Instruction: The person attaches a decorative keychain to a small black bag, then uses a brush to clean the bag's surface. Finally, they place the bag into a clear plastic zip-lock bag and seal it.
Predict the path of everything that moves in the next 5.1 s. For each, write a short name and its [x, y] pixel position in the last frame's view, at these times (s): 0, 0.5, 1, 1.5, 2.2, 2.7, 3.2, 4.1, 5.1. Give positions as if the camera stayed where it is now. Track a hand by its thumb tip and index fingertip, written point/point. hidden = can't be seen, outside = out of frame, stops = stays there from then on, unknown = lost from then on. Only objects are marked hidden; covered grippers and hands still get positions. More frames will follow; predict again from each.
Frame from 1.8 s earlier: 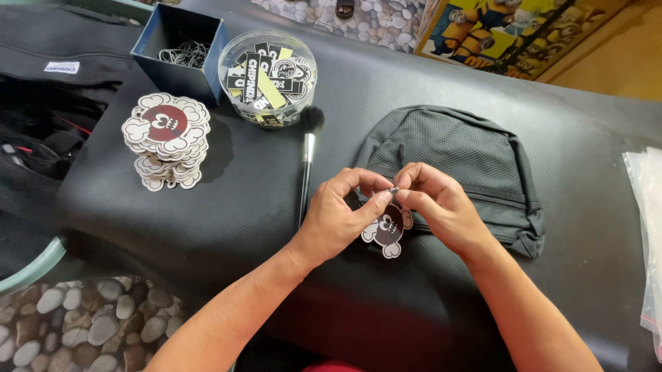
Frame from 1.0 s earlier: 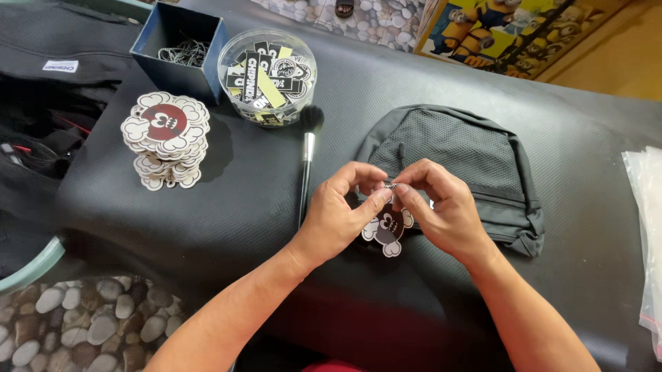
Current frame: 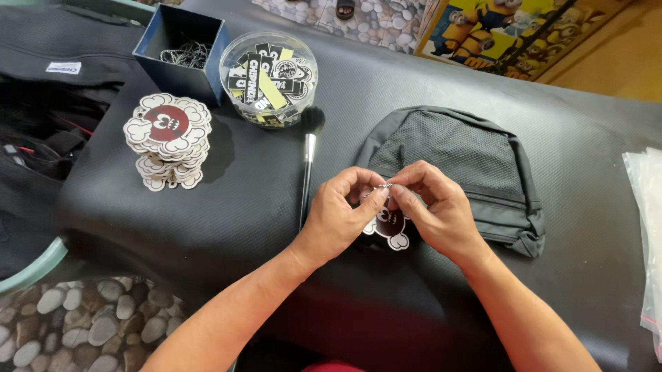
skull and crossbones keychain tag: [387, 220] [387, 217] [384, 216] [390, 213] [390, 204] [383, 208] [383, 201] [410, 181] [427, 172]
left hand: [388, 194]/[386, 189] [389, 191]/[388, 187] [391, 191]/[390, 186] [380, 182]/[383, 185] [383, 186]/[380, 186] [380, 183]/[376, 186] [373, 179]/[371, 183] [381, 182]/[380, 174] [386, 205]/[379, 178]
right hand: [393, 189]/[390, 186] [393, 188]/[392, 184] [399, 183]/[397, 182] [406, 184]/[401, 166] [387, 189]/[384, 185] [380, 200]/[384, 187] [386, 195]/[386, 196] [423, 175]/[419, 147] [433, 161]/[434, 149]

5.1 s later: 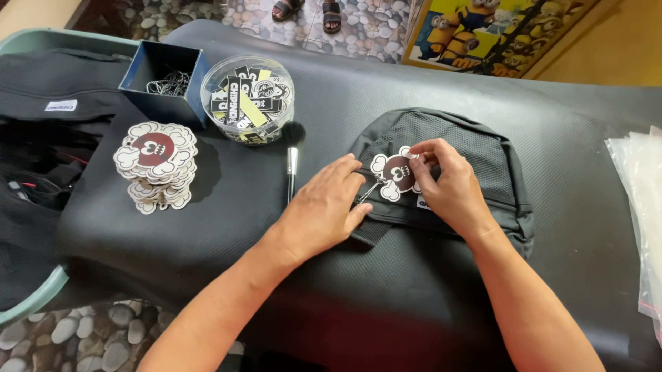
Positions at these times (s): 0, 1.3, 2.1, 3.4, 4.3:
skull and crossbones keychain tag: [399, 173] [400, 230] stops
black makeup brush: [292, 172] [464, 132] [469, 150] [509, 130] [494, 137]
left hand: [369, 208]/[360, 182] [334, 144]/[330, 135] [355, 158]/[333, 144] [357, 157]/[340, 163] [357, 159]/[338, 162]
right hand: [412, 162]/[412, 150] [444, 132]/[449, 114] [468, 153]/[466, 140] [504, 128]/[509, 120] [492, 131]/[494, 132]

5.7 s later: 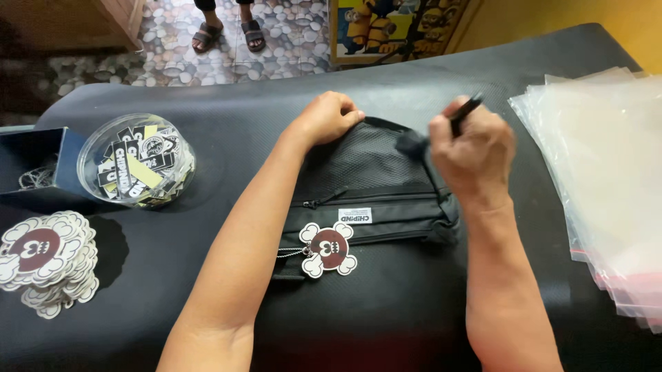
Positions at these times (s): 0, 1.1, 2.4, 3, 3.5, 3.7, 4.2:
small black bag: [362, 188] [362, 190] [342, 191] [348, 188] stops
black makeup brush: [443, 124] [480, 130] [359, 155] [331, 168] [339, 191] [442, 151] [436, 150]
left hand: [361, 115]/[359, 119] [429, 150]/[420, 151] [271, 177]/[265, 169] [268, 170]/[273, 167] [271, 168]/[269, 169] stops
right hand: [439, 117]/[444, 122] [481, 106]/[479, 128] [347, 157]/[344, 148] [323, 170]/[314, 161] [333, 186]/[333, 192] [444, 123]/[450, 135] [433, 121]/[441, 142]

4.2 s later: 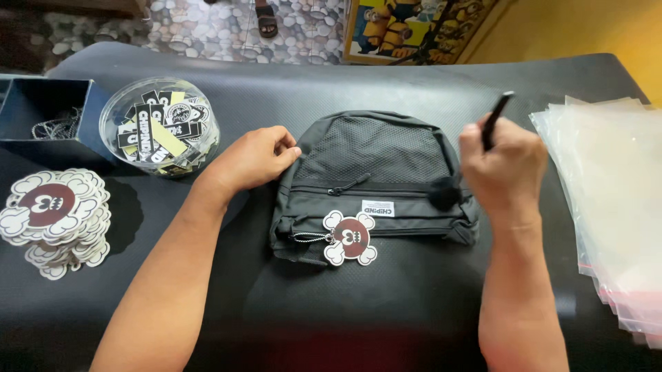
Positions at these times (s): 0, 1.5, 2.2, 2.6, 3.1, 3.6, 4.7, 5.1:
black makeup brush: [472, 153] [411, 125] [391, 128] [365, 148] [401, 123] [410, 115] [349, 176] [363, 184]
left hand: [294, 153]/[293, 152] [302, 160]/[293, 140] [317, 175]/[320, 172] [324, 194]/[319, 193] [324, 189]/[320, 190] [335, 166]/[327, 140] [284, 171]/[266, 176] [289, 194]/[277, 198]
right hand: [474, 124]/[477, 146] [420, 122]/[413, 117] [391, 134]/[394, 120] [363, 153]/[362, 139] [401, 123]/[403, 113] [412, 117]/[414, 106] [350, 176]/[348, 171] [362, 178]/[363, 172]

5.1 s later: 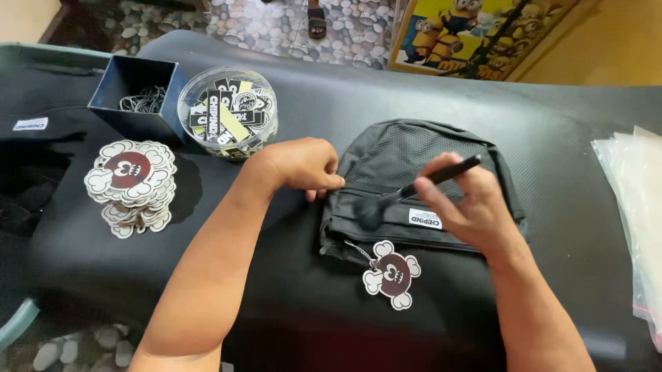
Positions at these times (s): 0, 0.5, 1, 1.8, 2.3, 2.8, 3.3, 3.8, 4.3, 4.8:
skull and crossbones keychain tag: [392, 275] [392, 275] [389, 278] [368, 197] [368, 197] [368, 197] [368, 197] [368, 197] [365, 194] [368, 177]
black makeup brush: [418, 188] [513, 170] [504, 162] [490, 164] [450, 195] [553, 191] [558, 242] [522, 248] [522, 248] [598, 252]
left hand: [338, 188]/[325, 191] [346, 184]/[330, 169] [380, 276]/[381, 252] [356, 172]/[348, 156] [350, 176]/[338, 153] [351, 176]/[338, 155] [336, 170]/[338, 160] [300, 235]/[342, 216] [307, 207]/[356, 201] [328, 197]/[348, 181]
right hand: [418, 182]/[419, 175] [521, 150]/[524, 157] [512, 145]/[516, 148] [500, 149]/[501, 153] [449, 184]/[452, 187] [565, 169]/[575, 182] [547, 252]/[542, 231] [523, 276]/[502, 226] [520, 267]/[505, 229] [554, 237]/[562, 219]

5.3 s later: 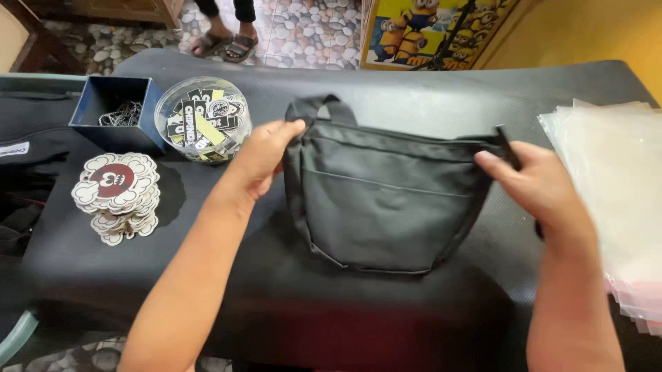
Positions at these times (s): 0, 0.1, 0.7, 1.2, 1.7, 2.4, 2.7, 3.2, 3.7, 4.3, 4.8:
small black bag: [383, 194] [372, 199] [370, 201] [371, 200] [369, 199] [371, 199] [371, 199] stops
black makeup brush: [516, 165] [507, 165] [369, 170] [391, 181] [407, 207] [521, 177] [512, 200] [372, 206] [334, 155] [436, 139] [512, 173]
left hand: [304, 124]/[307, 133] [302, 131]/[303, 144] [301, 142]/[299, 143] [301, 140]/[301, 142] [300, 139]/[299, 141] [302, 150]/[304, 142] [300, 149]/[304, 141] [300, 148]/[301, 142] [279, 114]/[304, 139] [305, 146]/[302, 141] [305, 146]/[306, 126]
right hand: [482, 158]/[495, 175] [481, 151]/[486, 165] [363, 166]/[358, 169] [382, 184]/[372, 176] [407, 190]/[415, 207] [528, 171]/[515, 175] [520, 190]/[512, 194] [373, 202]/[365, 208] [333, 164]/[327, 155] [439, 129]/[444, 140] [512, 121]/[500, 136]

